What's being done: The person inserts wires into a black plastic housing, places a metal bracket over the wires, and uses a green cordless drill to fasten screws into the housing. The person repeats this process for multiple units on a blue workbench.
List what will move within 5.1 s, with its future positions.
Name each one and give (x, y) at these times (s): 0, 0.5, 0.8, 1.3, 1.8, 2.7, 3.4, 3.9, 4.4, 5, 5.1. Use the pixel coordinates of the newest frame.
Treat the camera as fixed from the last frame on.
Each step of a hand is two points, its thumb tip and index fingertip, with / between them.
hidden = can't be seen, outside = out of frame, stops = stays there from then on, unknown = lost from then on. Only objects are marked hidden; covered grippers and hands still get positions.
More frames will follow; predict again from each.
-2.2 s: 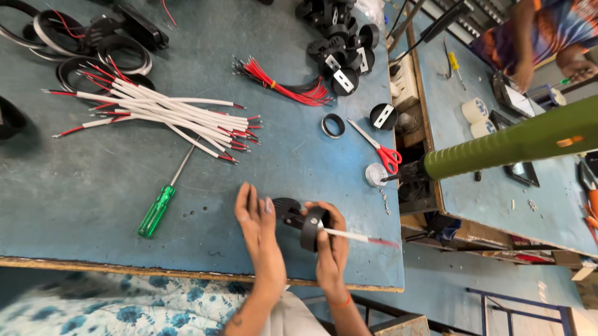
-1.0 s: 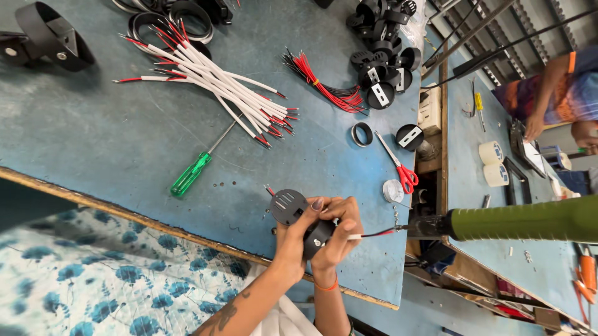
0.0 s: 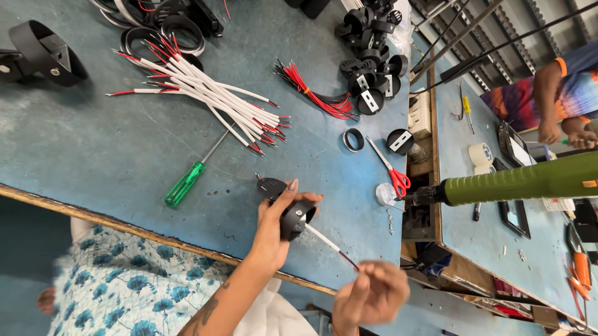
black plastic housing with hinged round plate: (290, 211) (288, 206) (291, 205) (286, 204) (287, 200) (276, 211) (278, 212) (279, 213) (276, 214) (278, 208) (282, 206)
white cable with red and black leads: (322, 238) hidden hidden hidden hidden (293, 248) (296, 251) (295, 252) (295, 250) hidden hidden
left hand: (293, 184)/(297, 190) (315, 217)/(272, 172) (302, 202)/(284, 176) (297, 199)/(281, 173) (297, 196)/(278, 172) (270, 196)/(284, 176) (275, 204)/(285, 176) (278, 204)/(289, 180) (277, 203)/(285, 177) (286, 202)/(280, 174) (293, 205)/(283, 176)
right hand: (362, 278)/(376, 274) (303, 230)/(303, 225) (300, 234)/(302, 232) (294, 230)/(299, 228) (296, 226)/(297, 222) (361, 228)/(356, 218) (276, 240)/(305, 214) (275, 240)/(300, 215) (277, 239)/(299, 210) (290, 244)/(294, 234) (290, 238)/(294, 233)

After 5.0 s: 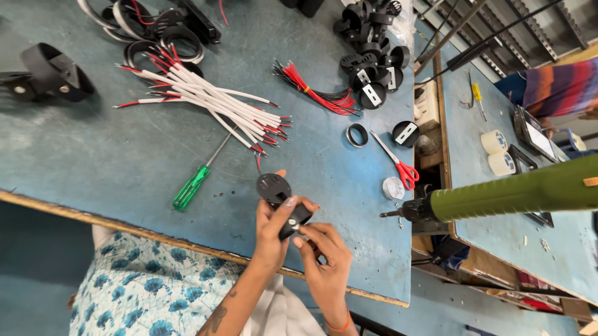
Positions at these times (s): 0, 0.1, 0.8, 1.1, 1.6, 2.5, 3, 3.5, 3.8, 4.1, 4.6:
black plastic housing with hinged round plate: (284, 205) (288, 203) (292, 207) (296, 210) (307, 204) (302, 199) (303, 200) (311, 194) (315, 205) stops
white cable with red and black leads: hidden hidden hidden (273, 183) (306, 236) (323, 231) (324, 232) (322, 236) (333, 244) stops
green electric screwdriver: (500, 195) (500, 195) (500, 195) (500, 195) (500, 195) (515, 158) (496, 166) (492, 173) (501, 180) (493, 160) (481, 151)
left hand: (291, 199)/(285, 173) (298, 203)/(288, 174) (300, 204)/(293, 177) (294, 203)/(291, 177) (319, 205)/(300, 178) (319, 210)/(312, 186) (320, 212)/(315, 191) (325, 223)/(327, 201) (333, 224)/(325, 202) stops
right hand: (297, 240)/(301, 230) (297, 235)/(301, 229) (298, 235)/(321, 223) (299, 234)/(308, 204) (429, 230)/(432, 228) (555, 186)/(525, 137) (573, 214)/(476, 156) (553, 220)/(491, 158) (546, 227)/(484, 166) (515, 199)/(452, 150) (509, 187)/(438, 144)

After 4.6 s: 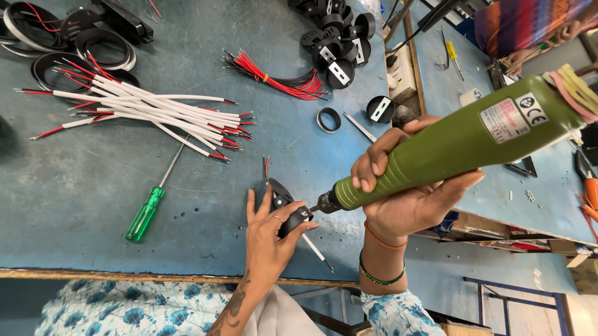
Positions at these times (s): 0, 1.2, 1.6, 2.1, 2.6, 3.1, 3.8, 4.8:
white cable with red and black leads: (312, 246) (318, 245) (319, 244) (320, 246) (316, 243) (314, 244) (301, 256) (288, 180)
green electric screwdriver: (453, 147) (452, 140) (452, 139) (487, 147) (530, 163) (530, 163) (530, 163) (566, 174)
left hand: (314, 223)/(302, 203) (317, 220)/(303, 203) (317, 221)/(306, 204) (315, 222)/(305, 204) (310, 220)/(305, 204) (303, 218)/(309, 201) (301, 230)/(298, 203) (305, 216)/(294, 196)
right hand: (490, 179)/(408, 135) (481, 172)/(398, 135) (484, 173)/(398, 139) (524, 184)/(444, 135) (322, 229)/(327, 227) (305, 229)/(306, 224) (293, 288)/(297, 251) outside

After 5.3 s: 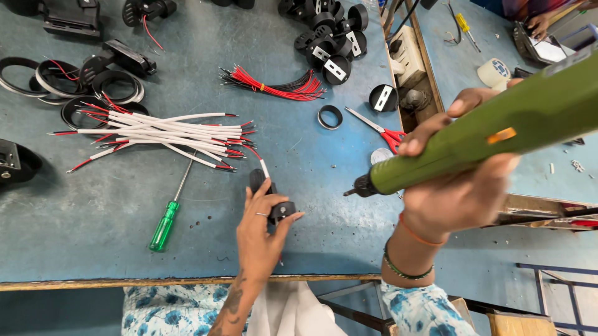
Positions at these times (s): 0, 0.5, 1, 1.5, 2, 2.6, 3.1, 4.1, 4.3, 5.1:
black plastic housing with hinged round plate: (275, 202) (281, 202) (279, 201) (276, 202) (279, 203) (279, 203) (278, 202) (276, 193) (286, 206) (283, 201)
white cable with red and black leads: (265, 172) (286, 234) (282, 236) (285, 238) (286, 240) (284, 242) (288, 239) (301, 216) (305, 217) (249, 178)
green electric screwdriver: (481, 135) (435, 139) (404, 144) (377, 135) (362, 144) (364, 144) (390, 140) (478, 151) stops
left hand: (298, 213)/(284, 200) (289, 217)/(291, 196) (288, 216)/(288, 195) (293, 216)/(290, 199) (294, 217)/(291, 199) (292, 217)/(291, 198) (295, 216)/(290, 196) (275, 231)/(300, 185) (293, 232)/(307, 188) (287, 225)/(298, 181)
right hand: (509, 157)/(501, 98) (484, 174)/(433, 109) (464, 183)/(381, 140) (424, 175)/(355, 133) (412, 176)/(346, 134) (415, 175)/(349, 132) (444, 174)/(377, 128) (297, 213)/(298, 199) (302, 208)/(302, 202) (296, 210)/(309, 184)

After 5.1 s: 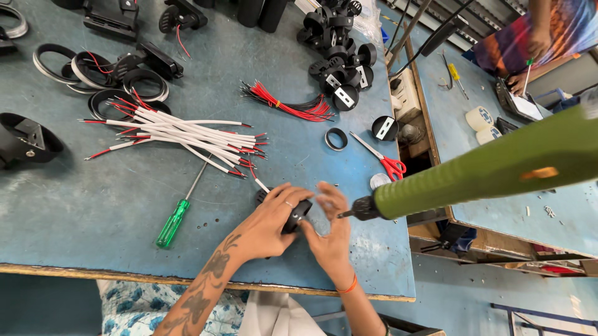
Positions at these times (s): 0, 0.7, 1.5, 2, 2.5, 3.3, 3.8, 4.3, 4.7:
black plastic housing with hinged round plate: (292, 212) (290, 211) (293, 217) (292, 216) (292, 215) (292, 215) (283, 204) stops
white cable with red and black leads: (263, 187) (259, 184) (256, 192) (256, 191) (257, 190) (247, 195) (303, 205) stops
left hand: (294, 235)/(309, 194) (291, 240)/(309, 200) (302, 242)/(310, 199) (299, 242)/(307, 199) (301, 243)/(306, 198) (306, 245)/(301, 197) (308, 239)/(290, 181) (303, 235)/(296, 181) (304, 227)/(292, 176)
right hand: (305, 221)/(321, 197) (304, 219)/(305, 213) (306, 221)/(310, 217) (307, 227)/(308, 222) (305, 224)/(301, 212) (316, 216)/(313, 208) (322, 209)/(324, 192) (298, 209)/(296, 199) (302, 215)/(302, 200)

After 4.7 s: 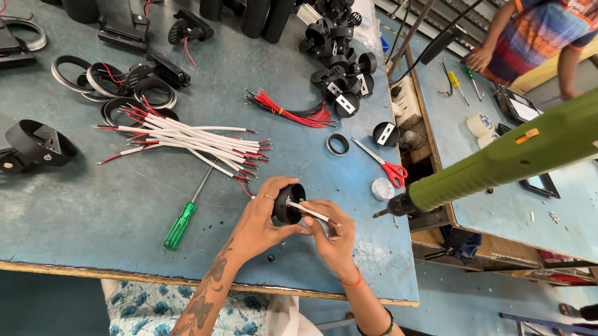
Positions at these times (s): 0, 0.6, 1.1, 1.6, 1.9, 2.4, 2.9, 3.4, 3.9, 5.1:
black plastic housing with hinged round plate: (288, 204) (286, 201) (297, 209) (287, 197) (291, 196) (292, 198) (287, 202) (288, 202) (288, 203) (270, 203)
white cable with red and black leads: (309, 212) (323, 215) (321, 213) (312, 192) (317, 189) (321, 190) (318, 192) (319, 194) (320, 195) (330, 197)
metal bracket: (305, 224) hidden hidden (319, 213) (319, 213) (319, 213) (319, 213) (319, 213) (319, 213) hidden
left hand: (308, 230)/(295, 180) (297, 221)/(311, 193) (305, 237)/(298, 181) (300, 228)/(280, 168) (291, 223)/(289, 174) (292, 223)/(289, 177) (284, 223)/(287, 182) (289, 222)/(289, 182) (286, 220)/(287, 178) (321, 206)/(323, 194)
right hand: (305, 219)/(305, 204) (315, 218)/(314, 209) (319, 215)/(318, 208) (312, 194)/(309, 189) (314, 191)/(311, 187) (325, 191)/(324, 184) (343, 187)/(338, 181) (350, 189)/(346, 186) (354, 190)/(352, 186) (351, 194)/(346, 191)

